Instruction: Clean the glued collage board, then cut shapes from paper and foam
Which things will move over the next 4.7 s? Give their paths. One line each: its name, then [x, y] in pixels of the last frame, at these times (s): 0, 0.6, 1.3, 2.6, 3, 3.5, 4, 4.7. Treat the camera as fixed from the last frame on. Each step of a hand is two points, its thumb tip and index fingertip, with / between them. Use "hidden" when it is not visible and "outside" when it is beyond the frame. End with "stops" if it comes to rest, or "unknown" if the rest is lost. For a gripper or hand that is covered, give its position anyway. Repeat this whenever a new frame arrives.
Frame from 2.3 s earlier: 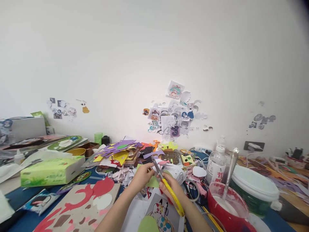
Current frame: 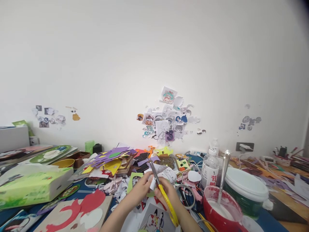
yellow and red handled scissors: [162, 191] [155, 197] [152, 205] [159, 194] [160, 190] hidden hidden [160, 190]
white printed paper template: [162, 177] [166, 172] [163, 175] [140, 167] [150, 167] [150, 167] [150, 168] [146, 169]
left hand: [155, 175]/[157, 173] [140, 162]/[140, 168] [139, 170]/[132, 180] [132, 158]/[129, 163] [146, 165]/[143, 171] [147, 166]/[144, 172] [147, 165]/[145, 171] [145, 164]/[142, 158]
right hand: [155, 189]/[152, 183] [154, 198]/[153, 189] [155, 208]/[152, 198] [153, 198]/[153, 182] [150, 191]/[149, 183] unknown

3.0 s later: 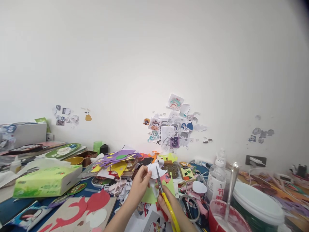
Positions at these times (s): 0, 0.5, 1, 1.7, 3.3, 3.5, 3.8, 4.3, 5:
left hand: [152, 169]/[149, 175] [153, 171]/[149, 176] [153, 169]/[151, 175] [152, 168]/[148, 162] [155, 170]/[152, 178] stops

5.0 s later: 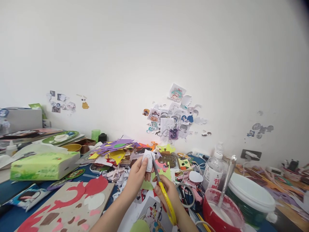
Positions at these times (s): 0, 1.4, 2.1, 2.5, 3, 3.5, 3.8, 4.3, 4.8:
white printed paper template: [150, 162] [152, 163] [159, 162] [164, 168] [164, 168] [164, 170] [167, 171] stops
left hand: [150, 157]/[150, 168] [155, 162]/[149, 168] [155, 161]/[150, 168] [155, 162]/[150, 170] [155, 163]/[150, 169] [155, 164]/[152, 169] [157, 164]/[154, 172] [159, 166]/[156, 175] [159, 166]/[155, 176]
right hand: [153, 188]/[153, 184] [156, 186]/[153, 179] [156, 187]/[152, 177] [156, 187]/[152, 177] [156, 187]/[153, 177] [156, 189]/[152, 178] [160, 185]/[154, 178] [162, 183]/[155, 172] [161, 182]/[153, 176]

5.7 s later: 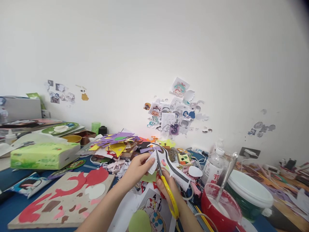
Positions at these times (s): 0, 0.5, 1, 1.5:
right hand: [154, 181]/[152, 169] [156, 173]/[154, 166] unknown

